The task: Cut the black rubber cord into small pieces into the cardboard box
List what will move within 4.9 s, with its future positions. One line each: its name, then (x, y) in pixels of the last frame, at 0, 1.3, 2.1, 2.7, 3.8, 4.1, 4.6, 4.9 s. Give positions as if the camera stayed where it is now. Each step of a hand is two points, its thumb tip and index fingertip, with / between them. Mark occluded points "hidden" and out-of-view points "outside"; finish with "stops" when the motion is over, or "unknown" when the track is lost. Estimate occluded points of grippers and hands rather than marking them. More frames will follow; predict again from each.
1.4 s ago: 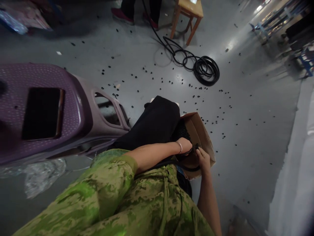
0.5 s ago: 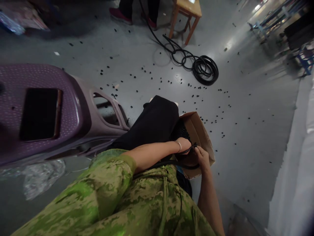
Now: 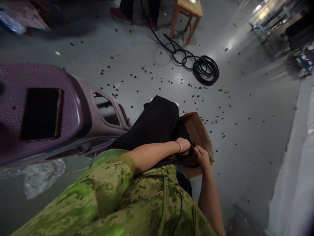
black rubber cord: (193, 166) (192, 155) (191, 155) (199, 156) (192, 153) stops

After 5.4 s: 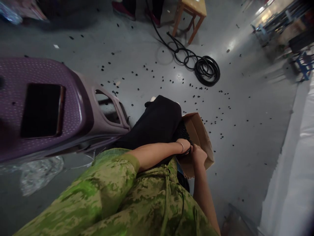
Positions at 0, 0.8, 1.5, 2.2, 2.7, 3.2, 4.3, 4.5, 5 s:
black rubber cord: (191, 153) (200, 158) (201, 162) (192, 152) (190, 153) (191, 150) (198, 156) (197, 156) (198, 152)
left hand: (186, 152)/(185, 149) (193, 150)/(193, 146) (191, 152)/(191, 147) (188, 151)/(186, 148) (186, 152)/(186, 149) (188, 149)/(186, 147) (191, 152)/(191, 146) stops
right hand: (192, 146)/(193, 147) (199, 147)/(197, 151) (200, 148)/(196, 150) (193, 145)/(194, 148) (191, 145)/(193, 148) (192, 143)/(194, 146) (199, 147)/(198, 147) stops

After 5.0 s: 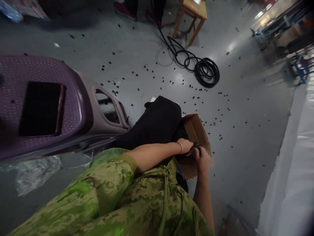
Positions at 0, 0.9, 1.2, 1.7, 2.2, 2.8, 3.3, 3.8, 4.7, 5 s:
metal scissors: (192, 149) (190, 149) (190, 148) (190, 148) (190, 137) (192, 141) (197, 149) (196, 149) (194, 149) (193, 149)
left hand: (190, 153)/(190, 147) (188, 153)/(186, 149) (188, 151)/(186, 149) (187, 152)/(187, 148) (189, 145)/(187, 140) (191, 146)/(190, 142) (195, 152)/(196, 148) (194, 152)/(195, 147) (193, 152)/(192, 147) (190, 154)/(190, 148)
right hand: (197, 148)/(199, 147) (194, 146)/(196, 145) (192, 146)/(195, 145) (192, 146)/(194, 145) (194, 147)/(194, 146) (196, 150)/(193, 147) (203, 149)/(203, 147) (202, 149)/(202, 146) (200, 148)/(197, 147) (200, 148)/(197, 149)

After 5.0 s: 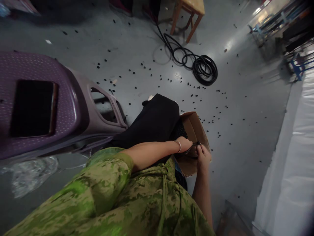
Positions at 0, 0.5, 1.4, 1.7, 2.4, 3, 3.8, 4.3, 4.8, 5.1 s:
black rubber cord: (196, 156) (198, 158) (195, 152) (197, 153) (196, 154) (195, 150) (194, 150) (193, 149) (195, 152) (197, 154)

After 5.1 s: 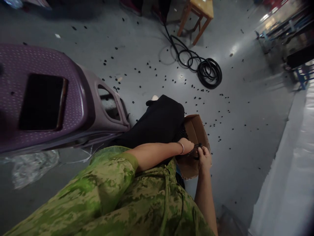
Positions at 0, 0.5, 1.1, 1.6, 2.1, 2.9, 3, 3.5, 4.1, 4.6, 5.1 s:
black rubber cord: (198, 157) (199, 156) (199, 157) (199, 158) (196, 152) (201, 155) (202, 155) (197, 154) (196, 151) (195, 150) (195, 149)

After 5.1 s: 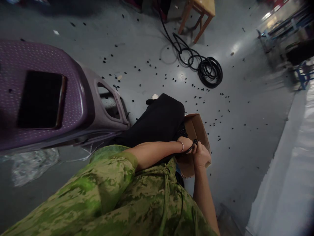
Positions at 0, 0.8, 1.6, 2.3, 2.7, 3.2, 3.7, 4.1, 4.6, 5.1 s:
black rubber cord: (195, 148) (196, 152) (201, 154) (198, 155) (196, 155) (195, 162) (193, 157) (195, 154) (200, 155) (199, 155)
right hand: (196, 144)/(197, 143) (196, 147)/(194, 145) (202, 147)/(200, 145) (198, 147)/(195, 148) (197, 147)/(194, 147) (199, 149)/(196, 151) (195, 148)/(192, 150) (198, 148)/(196, 144) (204, 149)/(202, 146) (203, 148)/(200, 146)

